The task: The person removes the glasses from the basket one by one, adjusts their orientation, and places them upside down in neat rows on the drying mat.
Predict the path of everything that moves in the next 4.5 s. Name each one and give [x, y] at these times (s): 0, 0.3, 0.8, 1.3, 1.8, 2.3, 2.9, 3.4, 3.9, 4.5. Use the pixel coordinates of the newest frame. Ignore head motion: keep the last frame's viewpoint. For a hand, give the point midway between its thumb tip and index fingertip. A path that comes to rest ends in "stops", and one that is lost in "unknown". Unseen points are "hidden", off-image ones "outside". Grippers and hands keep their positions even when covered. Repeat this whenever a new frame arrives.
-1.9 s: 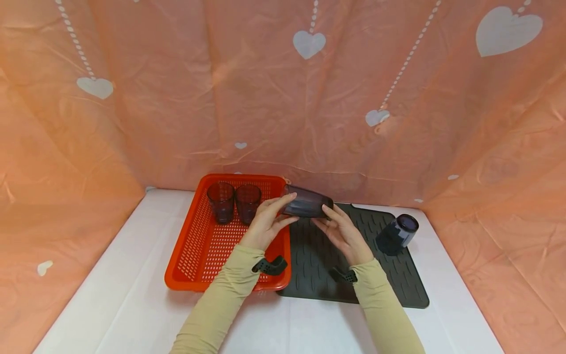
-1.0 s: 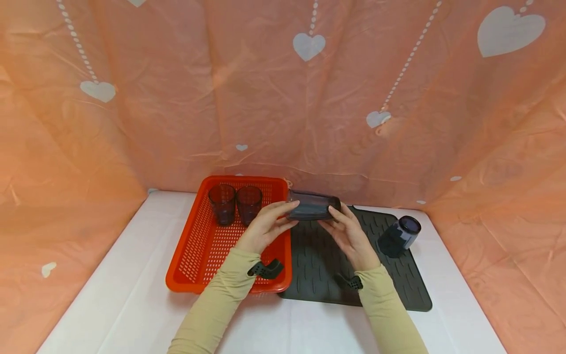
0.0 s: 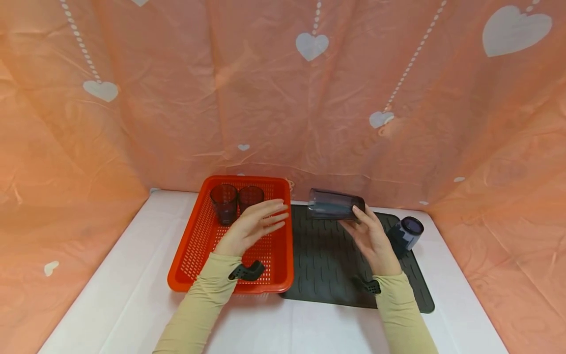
dark purple translucent glass: [336, 206] [343, 207] [353, 211] [361, 214] [365, 217] [366, 220] [366, 226] [368, 229] [368, 232] [368, 236]
left hand: [277, 204] [265, 201] [244, 195] [231, 195] [221, 197] [213, 199] [206, 200] [202, 197] stops
right hand: [350, 202] [356, 205] [368, 208] [376, 210] [379, 214] [381, 214] [381, 215] [378, 217] [376, 221] [376, 225]

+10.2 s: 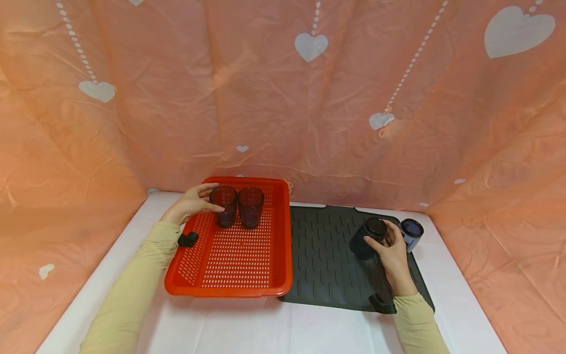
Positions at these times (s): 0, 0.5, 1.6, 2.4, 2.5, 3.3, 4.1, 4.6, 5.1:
dark purple translucent glass: [224, 206] [224, 206] [224, 208] [222, 215] [222, 217] [223, 225] [225, 225] [230, 219] [237, 214]
left hand: [218, 196] [217, 198] [219, 199] [218, 206] [218, 208] [217, 216] [218, 217] [217, 211] [218, 206]

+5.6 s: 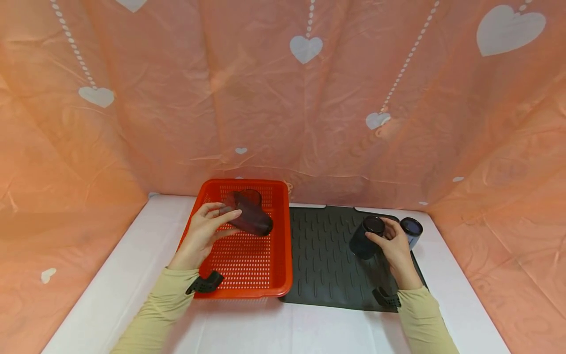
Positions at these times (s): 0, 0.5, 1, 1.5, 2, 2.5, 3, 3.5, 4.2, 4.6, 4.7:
dark purple translucent glass: [248, 214] [256, 215] [257, 211] [259, 211] [262, 208] [268, 208] [278, 205] [291, 209] [295, 210] stops
left hand: [226, 208] [232, 210] [232, 205] [235, 206] [237, 205] [242, 203] [252, 199] [265, 201] [272, 202] stops
right hand: [372, 226] [371, 224] [372, 221] [376, 216] [378, 208] [376, 201] [363, 198] [348, 201] [331, 206] [327, 206] [325, 206]

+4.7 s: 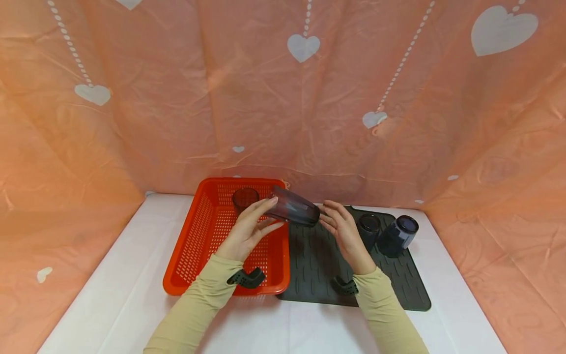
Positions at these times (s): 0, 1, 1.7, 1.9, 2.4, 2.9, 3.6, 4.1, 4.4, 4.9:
dark purple translucent glass: [294, 207] [293, 210] [296, 210] [298, 211] [299, 210] [301, 211] [313, 211] [322, 212] [327, 213] [331, 218]
left hand: [270, 201] [271, 203] [273, 205] [275, 206] [276, 206] [276, 206] [268, 207] [257, 204] [250, 202] [238, 201]
right hand: [322, 205] [305, 211] [307, 213] [309, 213] [309, 215] [313, 212] [327, 207] [335, 210] [342, 211] [345, 212]

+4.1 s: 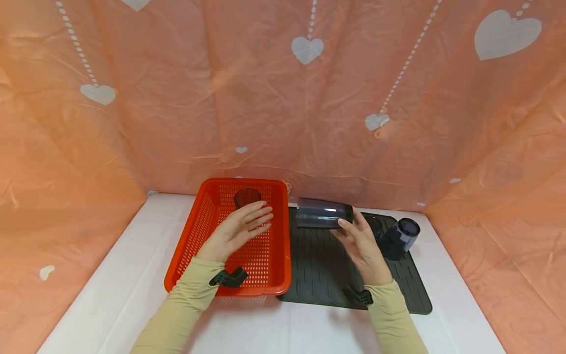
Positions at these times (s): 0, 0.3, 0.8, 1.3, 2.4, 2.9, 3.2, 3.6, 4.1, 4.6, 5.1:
dark purple translucent glass: [324, 213] [329, 214] [332, 219] [336, 220] [339, 224] [340, 225] [338, 226] [335, 227] [332, 229] [330, 231] [329, 232]
left hand: [259, 205] [252, 202] [240, 201] unknown
right hand: [337, 211] [343, 212] [346, 214] [347, 216] [345, 217] [346, 217] [343, 218] [340, 218] [336, 220] [333, 221] [331, 222]

